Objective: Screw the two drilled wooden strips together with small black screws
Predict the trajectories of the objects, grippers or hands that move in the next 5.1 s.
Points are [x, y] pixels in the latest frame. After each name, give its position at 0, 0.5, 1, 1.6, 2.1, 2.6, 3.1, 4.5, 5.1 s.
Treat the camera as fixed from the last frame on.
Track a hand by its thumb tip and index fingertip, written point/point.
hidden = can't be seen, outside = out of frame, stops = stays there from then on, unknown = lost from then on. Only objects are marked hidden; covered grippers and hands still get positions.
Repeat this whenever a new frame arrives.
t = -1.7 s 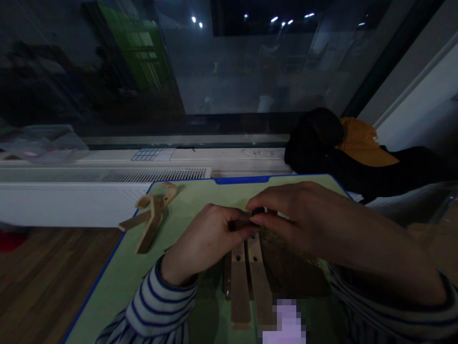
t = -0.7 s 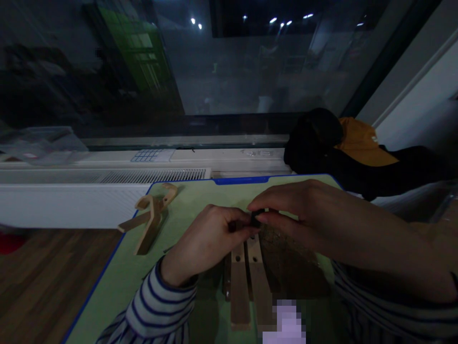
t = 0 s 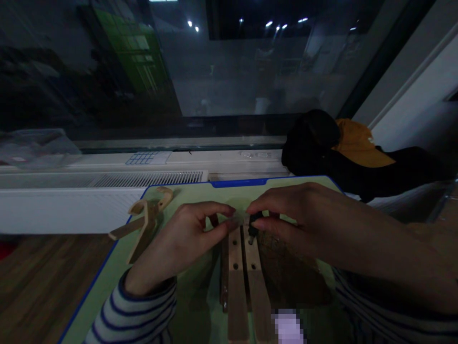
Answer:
left hand: [233, 224]/[240, 218] [246, 228]/[261, 219] [245, 226]/[259, 219] [246, 226]/[259, 221] [247, 224]/[260, 227] [248, 226]/[261, 229] [248, 225]/[260, 227] [251, 232]/[248, 239] [253, 232]/[255, 238]
right hand: [260, 221]/[253, 225] [258, 221]/[252, 223] [257, 222]/[245, 219] [257, 222]/[246, 220] [266, 227]/[251, 228] [264, 251]/[247, 240] [263, 248]/[243, 232] [260, 223]/[258, 232] [255, 223]/[248, 222]

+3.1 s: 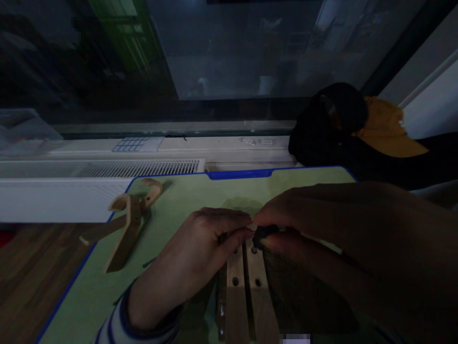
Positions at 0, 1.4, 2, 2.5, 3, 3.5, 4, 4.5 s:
left hand: [252, 232]/[268, 234] [256, 242]/[252, 250] [258, 244]/[261, 249] [257, 242]/[252, 249] [258, 244]/[257, 255] [256, 243]/[254, 252] [259, 244]/[256, 247] [259, 244]/[257, 251]
right hand: [278, 285]/[247, 256] [273, 241]/[269, 252] [265, 239]/[253, 233] [268, 242]/[246, 241] [268, 238]/[253, 235] [265, 243]/[250, 237] [268, 242]/[249, 244] [266, 239]/[252, 239]

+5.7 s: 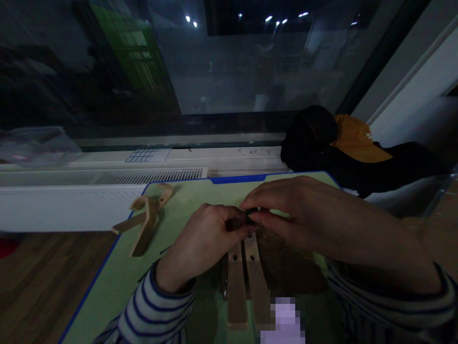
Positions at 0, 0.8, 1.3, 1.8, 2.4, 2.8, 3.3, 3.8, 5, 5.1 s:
right hand: [255, 219]/[247, 224] [255, 216]/[248, 217] [256, 217]/[242, 220] [253, 213]/[244, 217] [253, 215]/[245, 216] [259, 215]/[247, 221] [255, 214]/[245, 216] stops

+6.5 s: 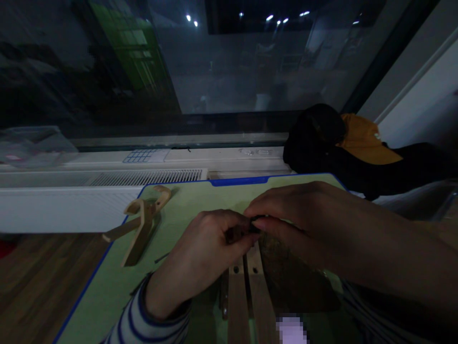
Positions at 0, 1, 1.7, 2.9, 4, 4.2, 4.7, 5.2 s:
left hand: [254, 234]/[253, 236] [247, 235]/[248, 245] [250, 236]/[248, 247] [255, 237]/[256, 242] [250, 237]/[251, 245] stops
right hand: [261, 223]/[248, 221] [259, 225]/[255, 232] [256, 227]/[248, 226] [267, 227]/[248, 230] [261, 229]/[243, 230] [260, 226]/[246, 230] [259, 227]/[256, 226] [261, 231]/[252, 236]

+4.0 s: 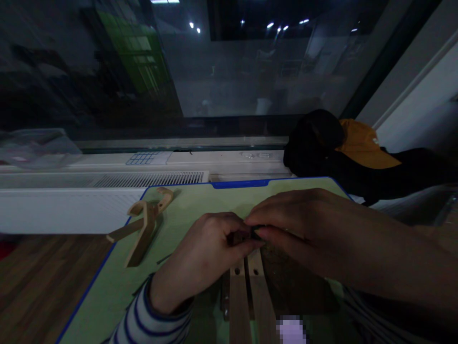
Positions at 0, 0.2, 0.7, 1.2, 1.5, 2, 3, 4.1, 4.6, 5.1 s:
small black screwdriver: [255, 232] [256, 230] [260, 224] [257, 231] [257, 229] [262, 223] [260, 224] [259, 228] [262, 225] [258, 231]
right hand: [262, 231]/[244, 231] [262, 228]/[248, 232] [260, 229]/[257, 228] [262, 233]/[253, 237] [261, 231]/[248, 231] [262, 227]/[259, 229] [260, 227]/[253, 230] [266, 227]/[261, 236] [263, 228]/[254, 227] [264, 233]/[247, 233]

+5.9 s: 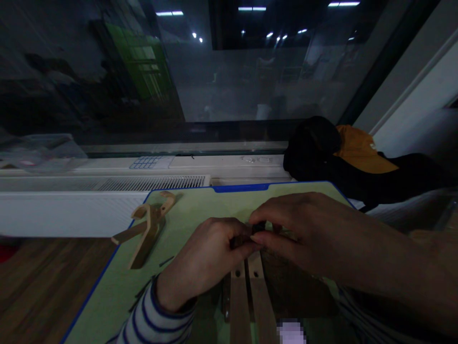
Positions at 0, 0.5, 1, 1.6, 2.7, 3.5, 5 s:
right hand: [260, 234]/[249, 228] [263, 232]/[250, 232] [262, 232]/[259, 231] [268, 231]/[250, 231] [269, 234]/[261, 241] [264, 234]/[262, 233] [262, 240]/[248, 235]

